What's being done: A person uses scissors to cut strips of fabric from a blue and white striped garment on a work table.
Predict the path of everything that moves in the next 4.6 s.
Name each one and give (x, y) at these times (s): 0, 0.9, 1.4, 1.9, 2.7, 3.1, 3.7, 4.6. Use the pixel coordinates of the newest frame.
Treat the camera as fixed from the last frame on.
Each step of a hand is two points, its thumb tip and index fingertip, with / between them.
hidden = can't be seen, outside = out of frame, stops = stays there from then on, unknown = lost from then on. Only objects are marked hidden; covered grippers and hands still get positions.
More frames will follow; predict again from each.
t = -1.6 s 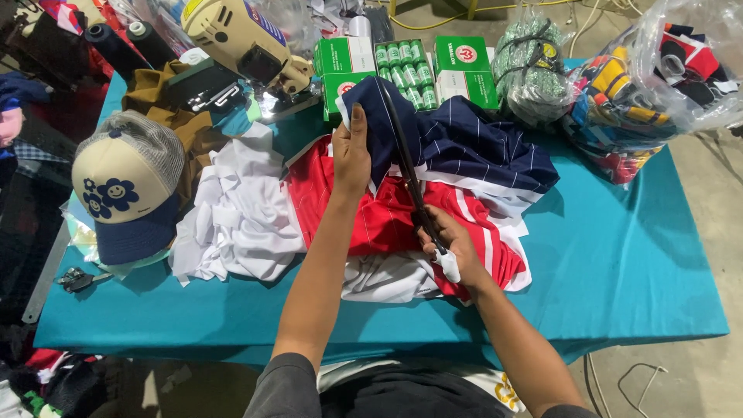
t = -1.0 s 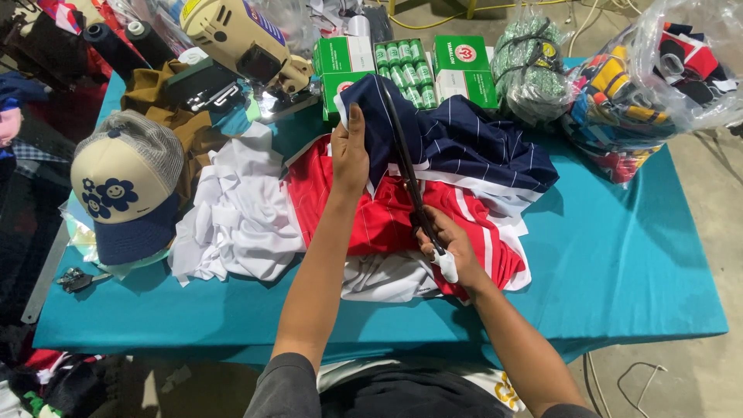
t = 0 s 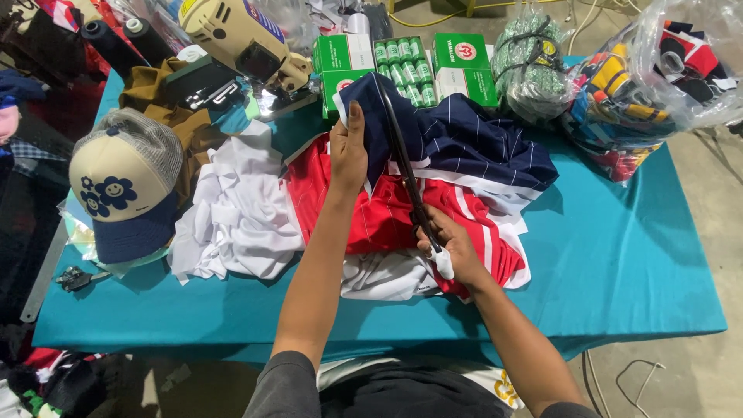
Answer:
large black scissors: (411, 183) (442, 176) (427, 190) (420, 197) (419, 189) (414, 192) stops
left hand: (349, 113)/(364, 139) (369, 126)/(372, 121) (328, 110)/(338, 124) (336, 108)/(348, 133) (374, 139)/(378, 123) (344, 112)/(361, 138) (357, 113)/(371, 136) (356, 118)/(374, 134)
right hand: (416, 241)/(414, 205) (475, 223)/(448, 218) (466, 248)/(431, 223) (456, 249)/(426, 226) (446, 246)/(421, 213) (441, 245)/(419, 212) (432, 247)/(414, 209) (434, 244)/(416, 208)

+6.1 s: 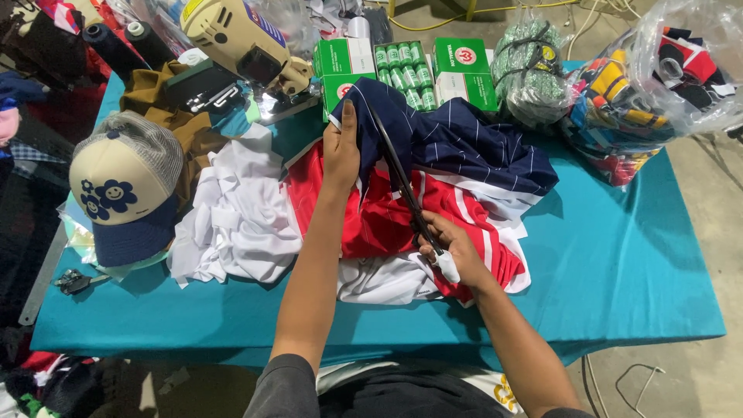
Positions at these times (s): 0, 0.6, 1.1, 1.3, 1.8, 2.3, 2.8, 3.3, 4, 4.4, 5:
large black scissors: (409, 195) (409, 196) (408, 196) (412, 199) (453, 181) (426, 198) (418, 200) (414, 200) (418, 196) (421, 192) (414, 197)
navy pinstriped garment: (447, 140) (446, 141) (445, 141) (443, 143) (457, 157) (447, 143) (440, 141) (437, 141) (441, 140) (451, 144) (450, 145)
left hand: (343, 114)/(355, 144) (341, 114)/(353, 144) (337, 113)/(351, 140) (328, 99)/(342, 117) (386, 139)/(387, 157) (329, 102)/(347, 102) (323, 110)/(341, 101) (334, 119)/(349, 113) (338, 114)/(356, 110) (385, 120)/(381, 115) (366, 108)/(368, 116)
right hand: (417, 245)/(412, 211) (415, 247)/(413, 213) (418, 250)/(412, 219) (434, 247)/(422, 222) (468, 231)/(453, 210) (451, 254)/(425, 220) (444, 259)/(421, 222) (444, 260)/(420, 223) (445, 260)/(422, 217) (444, 253)/(423, 211) (433, 254)/(418, 214)

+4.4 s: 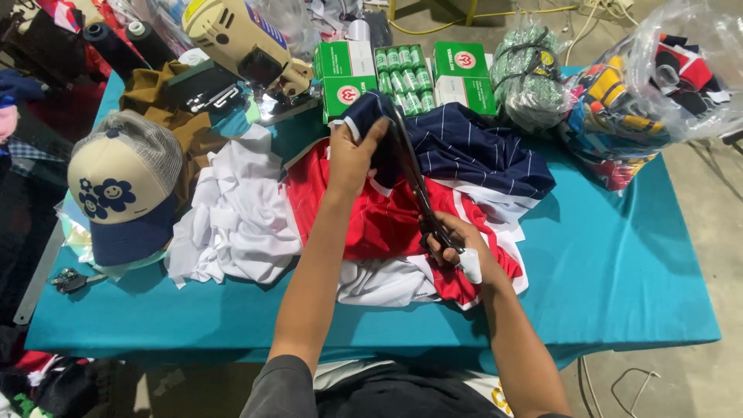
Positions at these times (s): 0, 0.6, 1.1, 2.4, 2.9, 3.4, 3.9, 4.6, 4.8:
left hand: (385, 123)/(381, 118) (367, 111)/(368, 119) (380, 122)/(384, 123) (349, 119)/(359, 119) (348, 118)/(358, 117) (346, 117)/(357, 115) (346, 116)/(358, 112) (346, 114)/(358, 109) (338, 108)/(351, 103)
right hand: (443, 256)/(422, 214) (432, 257)/(416, 217) (436, 251)/(419, 218) (426, 266)/(415, 214) (422, 263)/(415, 213) (413, 255)/(412, 215) (413, 255)/(412, 217) (409, 251)/(409, 219) (408, 250)/(409, 219)

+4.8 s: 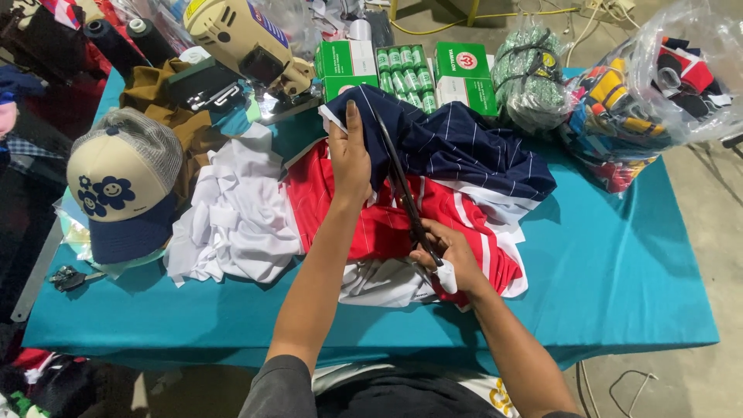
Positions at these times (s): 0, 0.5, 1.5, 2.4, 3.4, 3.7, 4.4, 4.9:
large black scissors: (410, 204) (439, 215) (431, 240) stops
navy pinstriped garment: (445, 144) (436, 143) (437, 138) (441, 181) (430, 160) (439, 143) (447, 153) (464, 146)
left hand: (340, 109)/(352, 103) (321, 109)/(320, 95) (392, 134)/(370, 99) (407, 204)/(375, 199) (364, 130)/(366, 132) (347, 114)/(343, 115) (372, 132)/(367, 143) (390, 136)/(398, 125)
right hand: (408, 252)/(409, 220) (464, 265)/(460, 230) (455, 225)/(453, 179) (467, 180)/(477, 155) (482, 172)/(489, 160) (544, 132)/(561, 123) (533, 163)/(553, 134) (432, 202)/(440, 171)

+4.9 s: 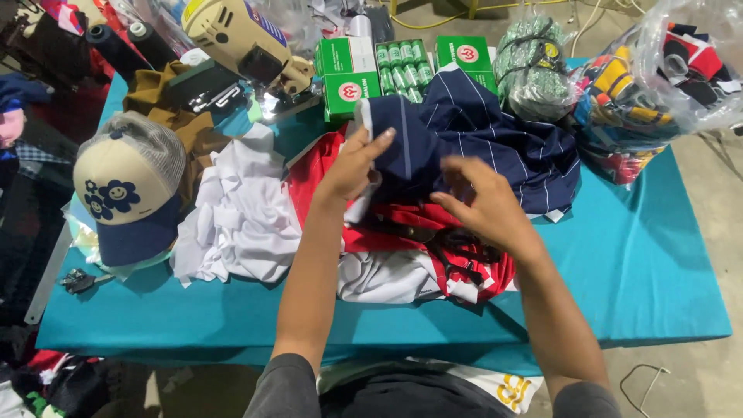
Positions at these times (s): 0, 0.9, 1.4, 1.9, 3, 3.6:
navy pinstriped garment: (464, 142) (466, 137) (474, 139) (473, 138) (401, 108) (408, 132)
left hand: (389, 133)/(397, 122) (393, 141)/(382, 103) (412, 159)/(409, 166) (373, 129)/(381, 136) (338, 105)/(349, 132) (350, 128)/(356, 138)
right hand: (433, 199)/(439, 167) (406, 164)/(420, 137) (426, 146)/(432, 141) (423, 161)/(421, 152) (493, 125)/(481, 101) (448, 155)/(445, 141)

